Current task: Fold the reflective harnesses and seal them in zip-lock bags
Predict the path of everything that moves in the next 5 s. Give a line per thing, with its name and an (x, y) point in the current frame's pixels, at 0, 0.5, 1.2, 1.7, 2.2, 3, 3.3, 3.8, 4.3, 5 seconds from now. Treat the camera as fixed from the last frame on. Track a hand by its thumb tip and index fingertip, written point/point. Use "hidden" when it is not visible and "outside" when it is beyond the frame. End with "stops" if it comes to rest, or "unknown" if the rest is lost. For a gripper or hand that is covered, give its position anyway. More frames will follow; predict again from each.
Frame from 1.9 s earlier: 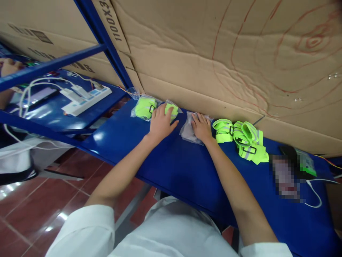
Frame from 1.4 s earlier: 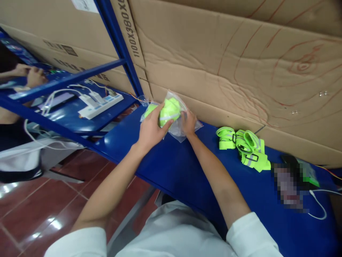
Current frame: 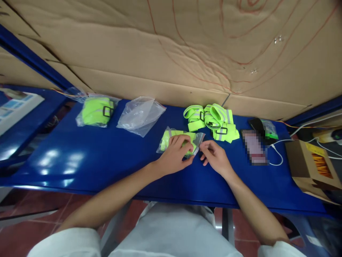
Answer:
neon reflective harness: (178, 141) (178, 144) (176, 143) (173, 141) (173, 142) (173, 142) (176, 146) (182, 147) (185, 145) (188, 147)
clear zip-lock bag: (181, 142) (182, 145) (181, 146) (177, 144) (176, 145) (177, 146) (183, 151) (185, 150) (187, 147) (192, 149)
left hand: (192, 155)/(191, 152) (199, 164)/(186, 159) (190, 155)/(192, 154) (195, 158)/(189, 158) (191, 156)/(188, 158) (191, 159)/(187, 161) (180, 143)/(177, 147) (183, 140)/(184, 139) (178, 132)/(180, 132) (181, 132)/(186, 132)
right hand: (199, 146)/(200, 148) (193, 157)/(195, 160) (193, 153)/(194, 156) (195, 150)/(195, 156) (191, 154)/(191, 158) (192, 158)/(192, 162) (199, 156)/(203, 161) (191, 161)/(190, 160) (193, 157)/(193, 150) (193, 156)/(195, 147)

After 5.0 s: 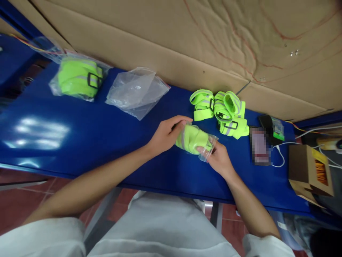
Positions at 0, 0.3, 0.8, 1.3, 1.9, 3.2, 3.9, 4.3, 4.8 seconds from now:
neon reflective harness: (192, 139) (196, 143) (211, 134) (241, 128) (232, 108) (242, 114) stops
clear zip-lock bag: (196, 141) (195, 144) (178, 119) (158, 92) (176, 97) (174, 100) stops
neon reflective harness: (80, 78) (80, 78) (80, 78) (80, 78) (80, 78) (84, 87) (178, 135) (179, 137) (182, 138)
clear zip-lock bag: (80, 76) (80, 76) (80, 76) (80, 76) (80, 76) (94, 82) (182, 137) (183, 139) (185, 139)
right hand: (196, 149)/(198, 139) (193, 153)/(195, 144) (220, 140)/(218, 131) (258, 132)/(255, 127) (221, 121)/(229, 107) (205, 159)/(201, 144) (201, 147)/(199, 149) (198, 153)/(200, 156) (203, 147)/(204, 152)

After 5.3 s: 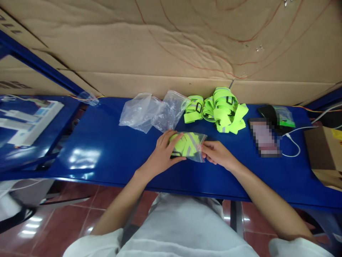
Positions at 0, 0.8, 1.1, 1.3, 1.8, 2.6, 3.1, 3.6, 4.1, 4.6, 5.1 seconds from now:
clear zip-lock bag: (170, 111) (170, 111) (170, 111) (170, 111) (170, 111) (170, 111) (166, 113) (146, 99) (148, 116) (150, 117) (152, 109)
neon reflective harness: (185, 145) (189, 149) (190, 147) (193, 150) (192, 152) (207, 83) (194, 102) stops
clear zip-lock bag: (189, 146) (192, 148) (193, 148) (195, 150) (194, 151) (142, 110) (172, 101) (144, 86) (133, 109) (133, 110) (126, 107)
left hand: (183, 157)/(182, 133) (188, 158)/(190, 142) (190, 159)/(191, 141) (190, 157)/(198, 144) (188, 165)/(191, 144) (136, 126)/(124, 114) (181, 129)/(170, 104) (152, 114)/(144, 93) (149, 118)/(147, 106) (153, 123)/(147, 110) (153, 116)/(141, 101)
right hand: (196, 146)/(201, 154) (195, 156)/(195, 149) (196, 157)/(195, 146) (194, 163)/(196, 150) (195, 162)/(192, 150) (212, 100)/(208, 85) (196, 124)/(196, 106) (194, 155)/(189, 147) (150, 108)/(152, 97) (151, 113)/(153, 102) (185, 154)/(179, 147)

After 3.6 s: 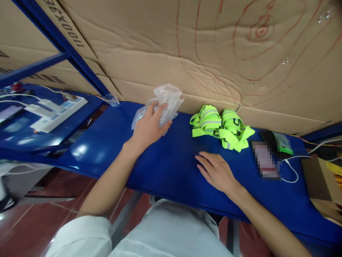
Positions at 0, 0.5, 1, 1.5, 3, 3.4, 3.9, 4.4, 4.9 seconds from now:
neon reflective harness: (234, 130) (234, 130) (234, 130) (234, 130) (236, 143) (196, 174) (192, 164) (189, 157) (189, 165)
clear zip-lock bag: (167, 111) (162, 124) (162, 125) (166, 118) stops
clear zip-lock bag: (166, 100) (150, 116) (148, 117) (145, 114) (137, 116) stops
left hand: (169, 123)/(166, 105) (165, 126)/(164, 116) (164, 131)/(161, 118) (167, 125)/(160, 111) (196, 157)/(198, 137) (197, 180)/(207, 156) (190, 148)/(199, 161) (186, 151)/(195, 134) (191, 158)/(196, 148)
right hand: (201, 166)/(196, 158) (165, 117)/(168, 109) (164, 122)/(166, 113) (192, 164)/(187, 156) (244, 132)/(239, 123) (193, 170)/(192, 146) (202, 165)/(205, 145) (205, 156)/(208, 148) (204, 166)/(204, 165)

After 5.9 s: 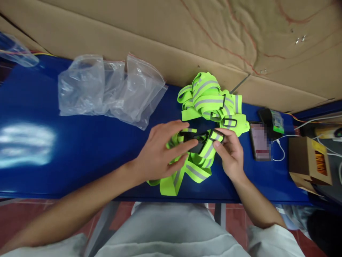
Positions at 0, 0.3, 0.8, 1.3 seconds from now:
neon reflective harness: (191, 156) (188, 159) (188, 154) (183, 163)
left hand: (180, 149)/(193, 140) (186, 156)/(192, 147) (180, 151)/(180, 142) (185, 162)/(187, 156)
right hand: (214, 142)/(215, 131) (206, 151)/(207, 137) (225, 138)/(229, 134) (192, 161)/(188, 148)

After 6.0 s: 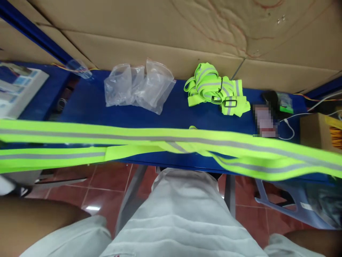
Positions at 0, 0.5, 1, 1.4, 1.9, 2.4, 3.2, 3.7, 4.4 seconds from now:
neon reflective harness: hidden hidden (187, 136) (187, 136) (195, 145) (199, 147) (181, 133) (185, 128) (184, 148)

